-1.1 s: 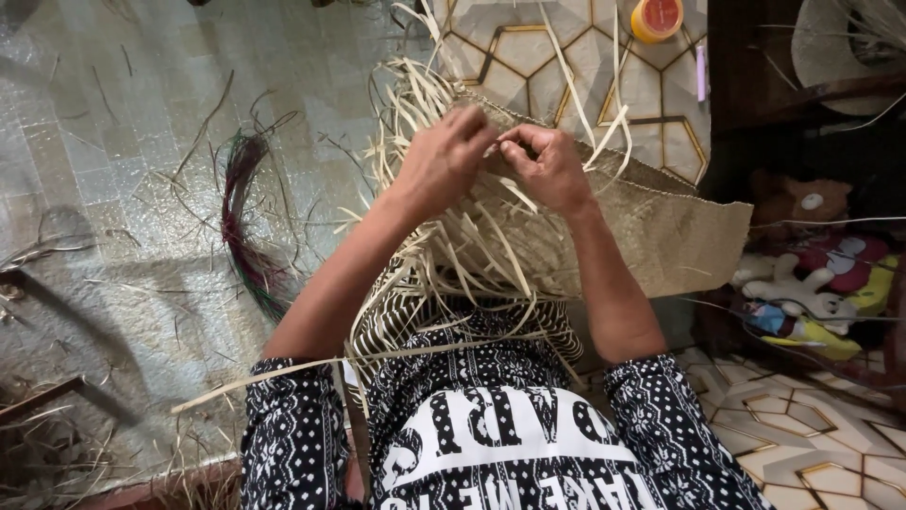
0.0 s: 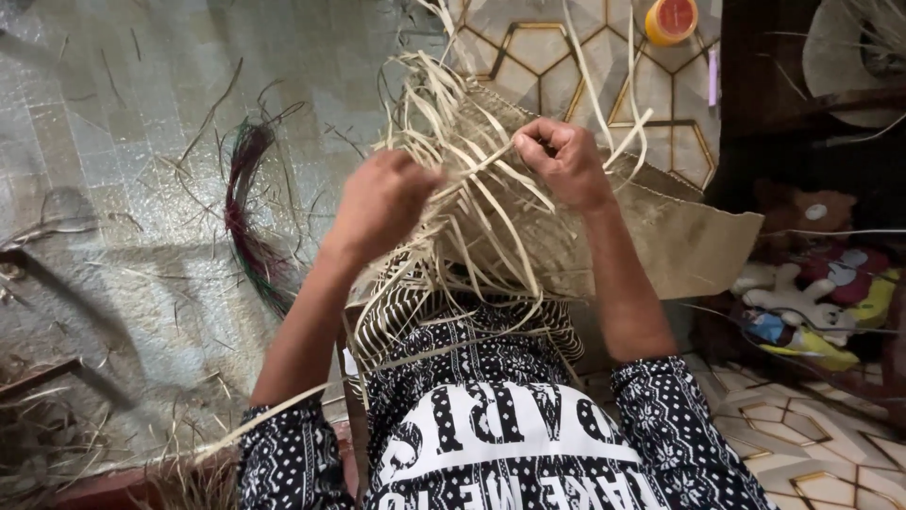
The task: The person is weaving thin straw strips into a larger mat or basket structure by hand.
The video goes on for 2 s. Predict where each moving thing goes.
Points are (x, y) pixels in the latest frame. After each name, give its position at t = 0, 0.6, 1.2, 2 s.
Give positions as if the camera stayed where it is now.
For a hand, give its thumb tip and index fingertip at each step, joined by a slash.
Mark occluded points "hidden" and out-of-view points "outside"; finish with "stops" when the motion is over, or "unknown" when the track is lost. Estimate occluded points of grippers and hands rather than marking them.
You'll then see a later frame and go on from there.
thin straw strip: (481, 164) (507, 157) (526, 190) hidden
left hand: (434, 180)/(423, 196) (515, 153)/(483, 177) (516, 151)/(501, 168) (505, 156)/(501, 172)
right hand: (517, 142)/(512, 150) (516, 142)/(512, 144) (536, 169)/(547, 166) (521, 74)/(517, 77)

